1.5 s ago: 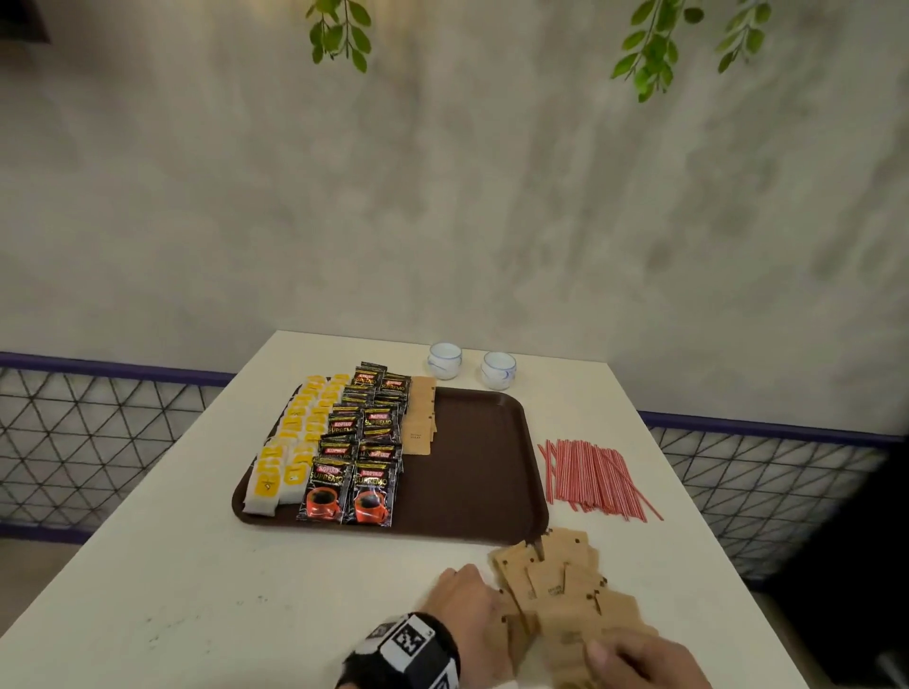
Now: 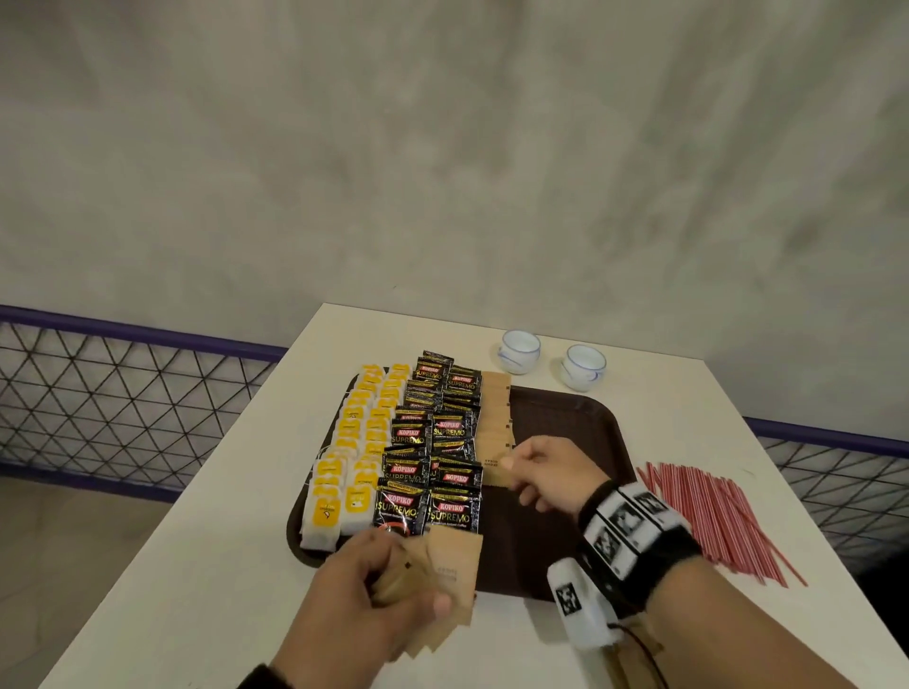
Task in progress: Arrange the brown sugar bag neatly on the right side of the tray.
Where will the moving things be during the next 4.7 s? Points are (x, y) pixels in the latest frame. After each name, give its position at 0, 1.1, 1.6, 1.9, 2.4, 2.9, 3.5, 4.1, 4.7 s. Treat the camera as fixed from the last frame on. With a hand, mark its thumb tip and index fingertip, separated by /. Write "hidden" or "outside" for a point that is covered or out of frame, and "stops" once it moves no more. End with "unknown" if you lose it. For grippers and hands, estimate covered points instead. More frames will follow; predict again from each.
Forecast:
stack of brown sugar packets: (419, 585) (394, 550) (377, 551) (392, 533) (405, 531) (375, 541) (396, 535) (436, 551) (383, 550)
brown sugar packet: (456, 565) (534, 463) (494, 476) (492, 475) (492, 475) hidden hidden hidden hidden
brown sugar packet: hidden (462, 552) (446, 554) (457, 537) (523, 477) (498, 480) (496, 489) (498, 477) hidden
brown sugar packet: hidden hidden hidden hidden hidden hidden hidden (503, 523) (499, 494)
left hand: (458, 605)/(425, 578) (451, 547)/(418, 536) (426, 558)/(407, 544) (431, 535)/(410, 525) (445, 537)/(421, 528) (414, 545)/(394, 538) (437, 543)/(414, 536) (466, 533)/(451, 535) (418, 527)/(399, 528)
right hand: (505, 462)/(506, 468) (552, 471)/(547, 481) (507, 468)/(511, 482) (497, 450)/(505, 472) (543, 494)/(539, 492) (511, 499)/(512, 492) (510, 476)/(513, 483) (519, 531)/(510, 534) (505, 518)/(510, 511)

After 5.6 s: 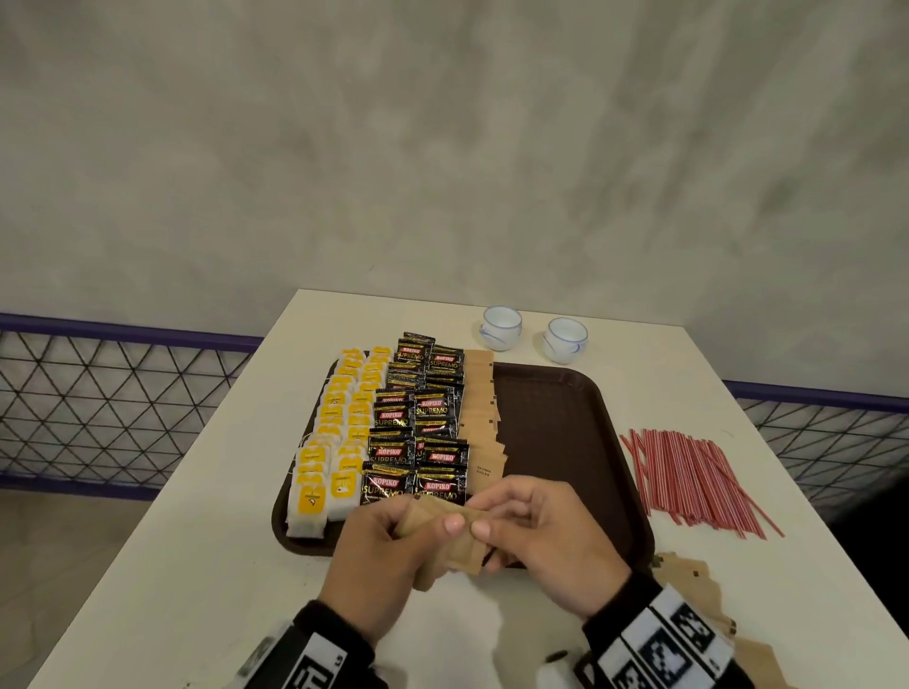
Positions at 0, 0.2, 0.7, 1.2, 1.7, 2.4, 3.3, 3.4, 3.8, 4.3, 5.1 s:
stack of brown sugar packets: (426, 537) (413, 532) (389, 539) (378, 541) (372, 538) (369, 539) hidden hidden hidden hidden hidden
brown sugar packet: (466, 538) (475, 529) (490, 482) (488, 488) (485, 492) (482, 493) hidden hidden hidden hidden hidden
brown sugar packet: hidden hidden hidden hidden hidden hidden (508, 493) (497, 500) (489, 502) stops
left hand: (466, 523)/(447, 549) (450, 517)/(448, 528) (411, 499)/(401, 519) (407, 492)/(403, 525) (402, 494)/(401, 515) (388, 502)/(388, 522) (497, 507)/(489, 469) (490, 511)/(476, 475) (482, 517)/(476, 478) (459, 542)/(461, 501) (674, 681)/(619, 601)
right hand: (472, 526)/(465, 511) (496, 522)/(487, 505) (502, 508)/(514, 491) (490, 504)/(508, 496) (501, 475)/(505, 468) (506, 470)/(499, 439) (525, 479)/(512, 477) (512, 484)/(498, 480) (506, 489)/(500, 480) (503, 480)/(503, 476) outside/(761, 650)

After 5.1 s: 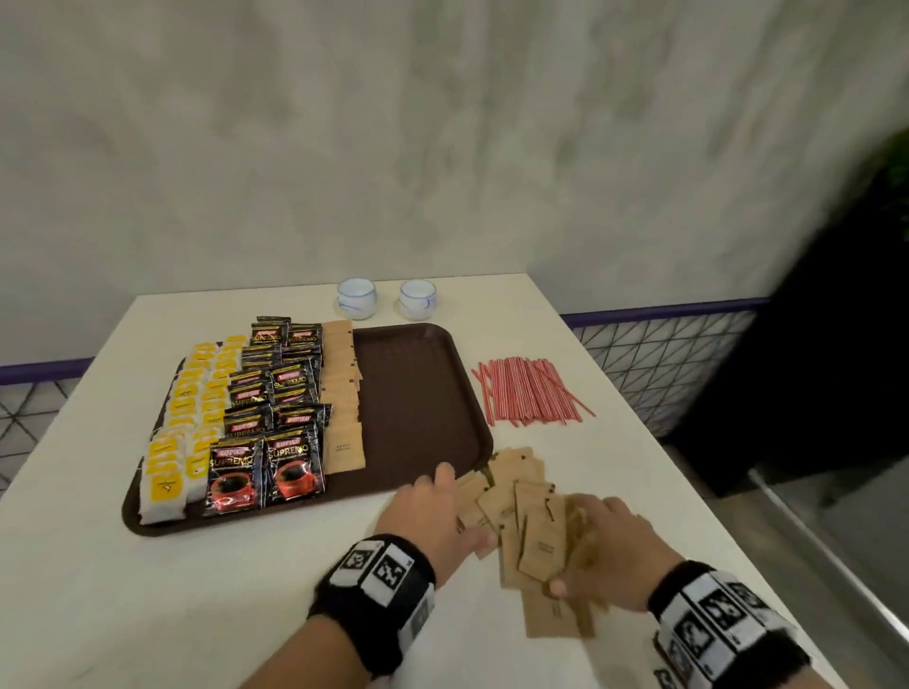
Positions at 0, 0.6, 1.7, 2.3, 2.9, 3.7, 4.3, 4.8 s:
stack of brown sugar packets: (476, 500) (450, 508) (402, 562) (304, 548) (241, 544) (243, 539) (224, 567) (260, 538)
brown sugar packet: hidden hidden (412, 585) (359, 454) (340, 452) (312, 449) hidden hidden
brown sugar packet: hidden hidden hidden hidden hidden (318, 531) (350, 459) (325, 460)
left hand: (496, 533)/(456, 491) (463, 521)/(445, 495) (393, 546)/(411, 528) (304, 549)/(309, 527) (237, 545)/(246, 524) (269, 538)/(256, 520) (236, 566)/(225, 546) (285, 538)/(264, 522)
right hand: (547, 583)/(564, 496) (527, 582)/(545, 513) (401, 595)/(417, 552) (381, 461)/(367, 476) (362, 451)/(360, 444) (316, 528)/(320, 513) (364, 442)/(349, 432) (282, 549)/(299, 530)

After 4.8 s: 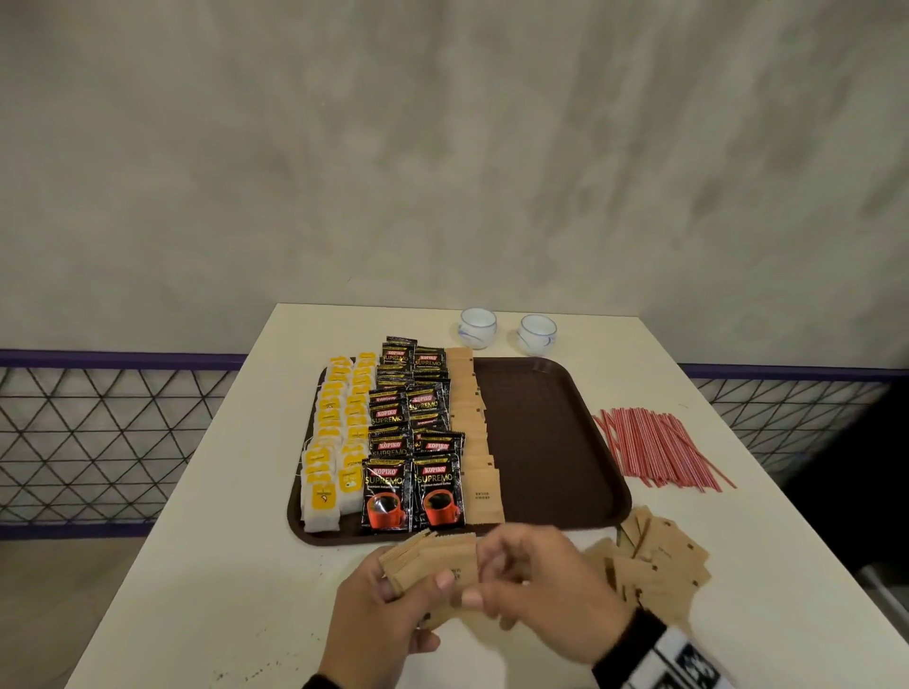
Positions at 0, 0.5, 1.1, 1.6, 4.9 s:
stack of brown sugar packets: (429, 571) (414, 591) (423, 591) hidden hidden
brown sugar packet: (454, 570) (515, 476) (486, 500) stops
left hand: (455, 576)/(430, 554) (431, 579)/(417, 566) (436, 591)/(425, 566) unknown
right hand: (460, 590)/(470, 572) (536, 495)/(537, 497) (507, 505)/(513, 505) unknown

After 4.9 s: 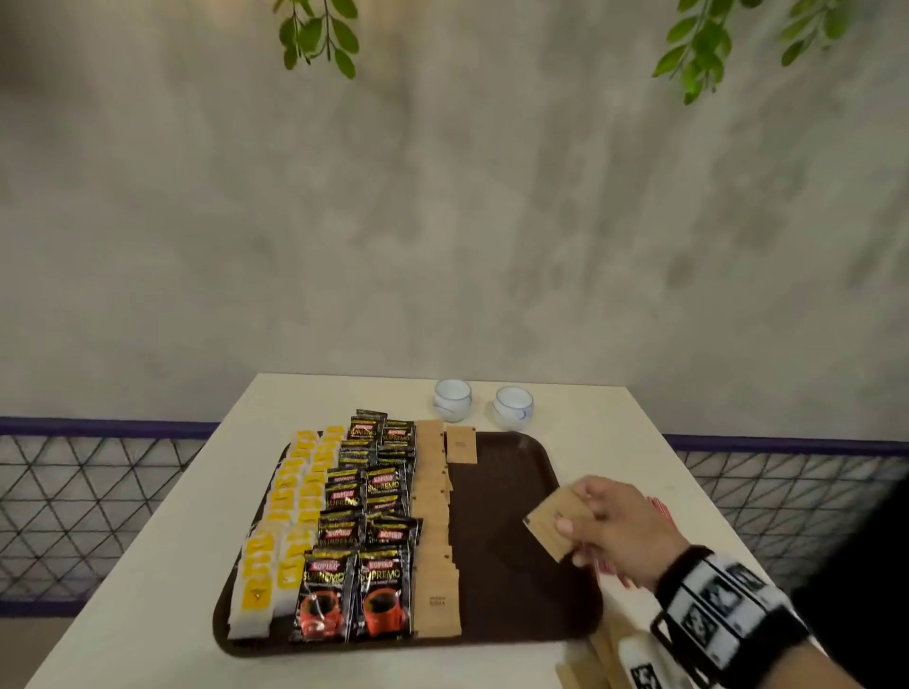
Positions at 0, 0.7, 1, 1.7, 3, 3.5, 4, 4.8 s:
stack of brown sugar packets: hidden hidden hidden hidden (386, 563) (378, 562) (370, 562) (409, 563)
brown sugar packet: hidden hidden hidden hidden (490, 470) (467, 454) (463, 459) (445, 449)

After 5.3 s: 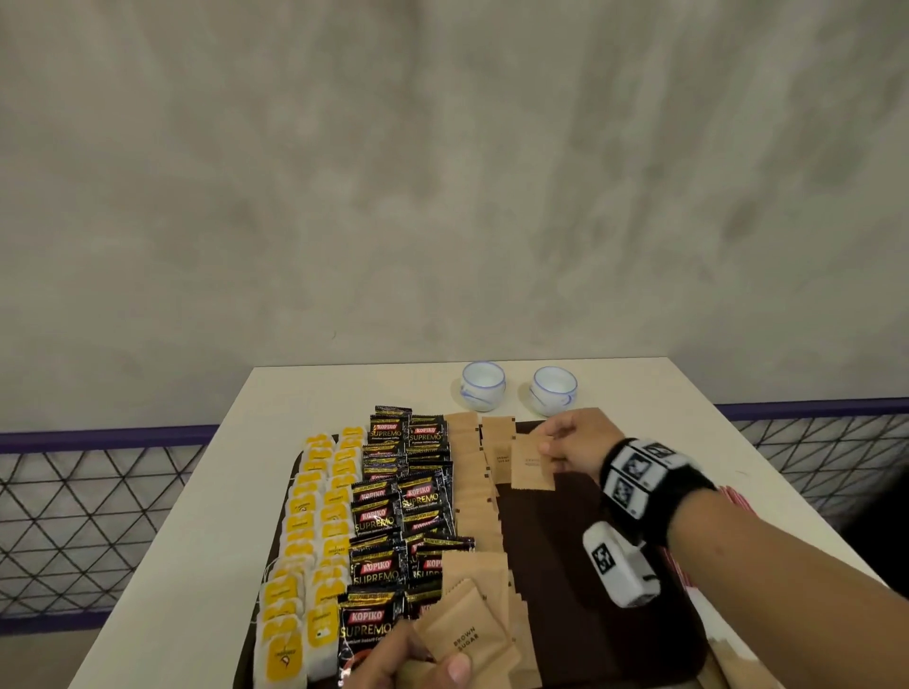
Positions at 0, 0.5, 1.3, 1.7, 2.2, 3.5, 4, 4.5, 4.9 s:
stack of brown sugar packets: (469, 635) (454, 636) (481, 648) hidden hidden (463, 669) outside outside outside
brown sugar packet: (533, 462) (510, 467) (509, 468) hidden hidden hidden hidden hidden hidden
brown sugar packet: (476, 575) (465, 578) (520, 546) hidden hidden hidden hidden hidden hidden
brown sugar packet: hidden hidden hidden hidden hidden hidden (510, 638) (552, 500) (519, 496)
left hand: outside (476, 638)/(435, 680) (498, 671)/(494, 638) unknown
right hand: (544, 450)/(535, 442) (516, 453)/(521, 440) (533, 521)/(533, 527) unknown

